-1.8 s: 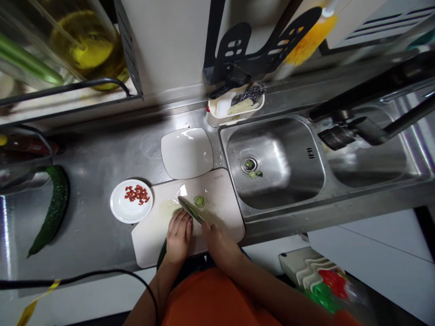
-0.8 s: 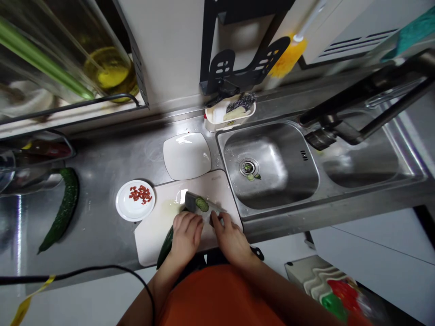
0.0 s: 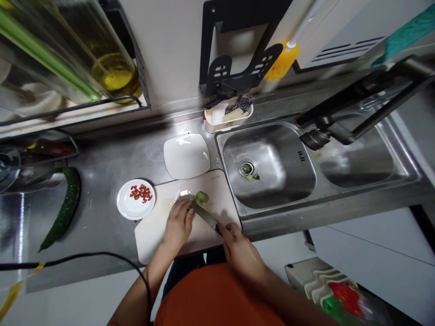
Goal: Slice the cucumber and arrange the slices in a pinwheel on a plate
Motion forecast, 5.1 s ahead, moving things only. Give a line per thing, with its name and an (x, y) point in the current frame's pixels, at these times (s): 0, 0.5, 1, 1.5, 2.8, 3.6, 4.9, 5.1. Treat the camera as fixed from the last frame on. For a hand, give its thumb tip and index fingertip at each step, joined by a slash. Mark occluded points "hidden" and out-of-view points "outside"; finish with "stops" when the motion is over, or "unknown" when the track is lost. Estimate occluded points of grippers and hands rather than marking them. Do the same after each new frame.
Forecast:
kitchen knife: (207, 217) (200, 217) (201, 223) (201, 222) (199, 218) (195, 214) (198, 216) (201, 222)
left hand: (191, 212)/(194, 202) (186, 220)/(188, 211) stops
right hand: (229, 240)/(218, 223) (221, 241)/(209, 228) (225, 244)/(211, 230) (226, 244)/(211, 230) (223, 237)/(211, 234) (216, 232)/(205, 225) (222, 238)/(210, 233) (224, 242)/(212, 237)

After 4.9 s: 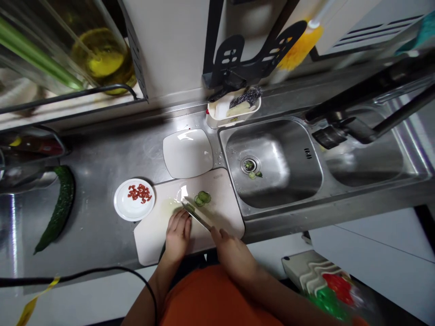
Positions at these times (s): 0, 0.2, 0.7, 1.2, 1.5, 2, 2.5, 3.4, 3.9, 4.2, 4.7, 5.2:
right hand: (225, 242)/(213, 235) (228, 246)/(215, 239) (229, 245)/(216, 241) (226, 241)/(213, 239) (224, 240)/(212, 238) (220, 237)/(209, 233) (213, 230)/(206, 228) (220, 238)/(210, 233) (226, 245)/(214, 242) (226, 244)/(214, 241) (224, 241)/(212, 238) (219, 237)/(209, 233)

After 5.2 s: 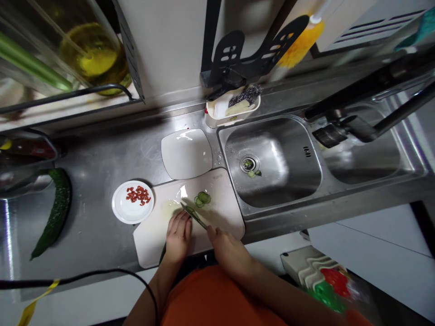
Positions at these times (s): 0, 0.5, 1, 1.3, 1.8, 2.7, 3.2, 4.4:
kitchen knife: (197, 217) (195, 214) (193, 213) (192, 213) (198, 223) (205, 217) (218, 227) (221, 236)
cut cucumber: (172, 238) (172, 238) (172, 241) (171, 240) (131, 260) stops
left hand: (189, 222)/(191, 214) (189, 222)/(191, 214) (189, 223)/(192, 213) (186, 230)/(188, 215) (147, 246)/(146, 231) (205, 252)/(209, 235) (208, 229)/(208, 212) (197, 226)/(199, 225)
right hand: (220, 238)/(209, 234) (216, 233)/(207, 232) (212, 230)/(205, 228) (212, 229)/(206, 227) (219, 236)/(205, 224) (221, 232)/(212, 224) (231, 243)/(222, 236) (247, 255)/(233, 247)

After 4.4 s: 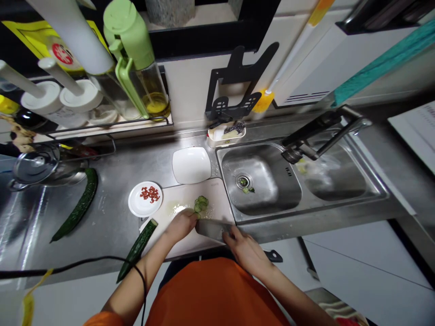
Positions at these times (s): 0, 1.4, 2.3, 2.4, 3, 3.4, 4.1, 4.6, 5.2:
kitchen knife: (216, 229) (211, 225) (195, 219) (194, 218) (193, 218) (193, 218) (205, 224) stops
round cucumber slice: (197, 216) (184, 209) (181, 210) (181, 210) (180, 211) (181, 210) (172, 208) stops
left hand: (197, 220)/(198, 221) (183, 209)/(182, 209) (175, 212)/(177, 214) (174, 212)/(177, 215) (174, 212)/(177, 215) (175, 212)/(177, 215) (169, 211)/(169, 210) (198, 209)/(198, 204) (200, 208)/(201, 207)
right hand: (236, 243)/(225, 239) (231, 239)/(226, 238) (213, 232)/(206, 230) (212, 232)/(205, 230) (210, 233)/(203, 231) (212, 234)/(205, 233) (230, 244)/(217, 239) (228, 240)/(218, 237) (228, 239)/(219, 237)

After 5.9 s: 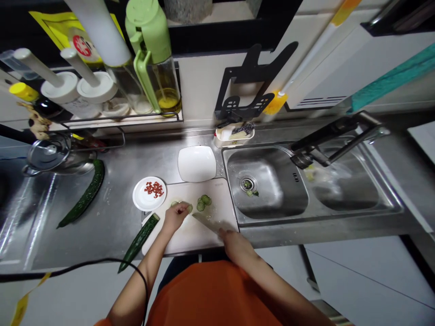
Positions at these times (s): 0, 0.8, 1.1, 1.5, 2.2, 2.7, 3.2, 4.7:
round cucumber slice: (189, 208) (187, 210) (188, 210) (188, 210) (183, 209) (175, 205) stops
round cucumber slice: hidden hidden hidden hidden (200, 207) (200, 207) (199, 206) (189, 210)
left hand: (189, 210)/(189, 208) (182, 211)/(184, 211) (182, 211)/(184, 212) (182, 211)/(184, 211) (180, 209)/(181, 213) (174, 206)/(173, 202) (197, 210)/(196, 204) (184, 211)/(186, 212)
right hand: (234, 244)/(221, 238) (226, 240)/(216, 235) (219, 235)/(212, 234) (218, 235)/(211, 233) (232, 245)/(220, 240) (232, 246)/(220, 239) (230, 245)/(220, 239) (223, 239)/(215, 235)

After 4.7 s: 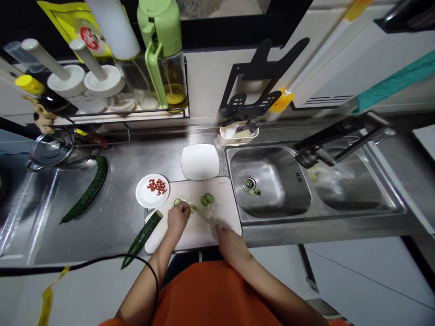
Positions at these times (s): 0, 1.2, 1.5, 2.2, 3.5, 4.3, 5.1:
round cucumber slice: (192, 208) (192, 209) (186, 205) (179, 200) (176, 202) stops
round cucumber slice: hidden hidden hidden hidden (213, 198) (201, 202) (191, 207)
left hand: (187, 209)/(189, 210) (187, 209)/(190, 209) (182, 206)/(184, 207) (182, 201)/(183, 198) (213, 199)/(216, 198) (198, 202)/(200, 202) (190, 206)/(190, 210)
right hand: (227, 237)/(218, 233) (226, 236)/(218, 234) (233, 243)/(222, 237) (234, 242)/(223, 237) (232, 239)/(222, 237) (232, 238)/(223, 235) (235, 241)/(223, 235)

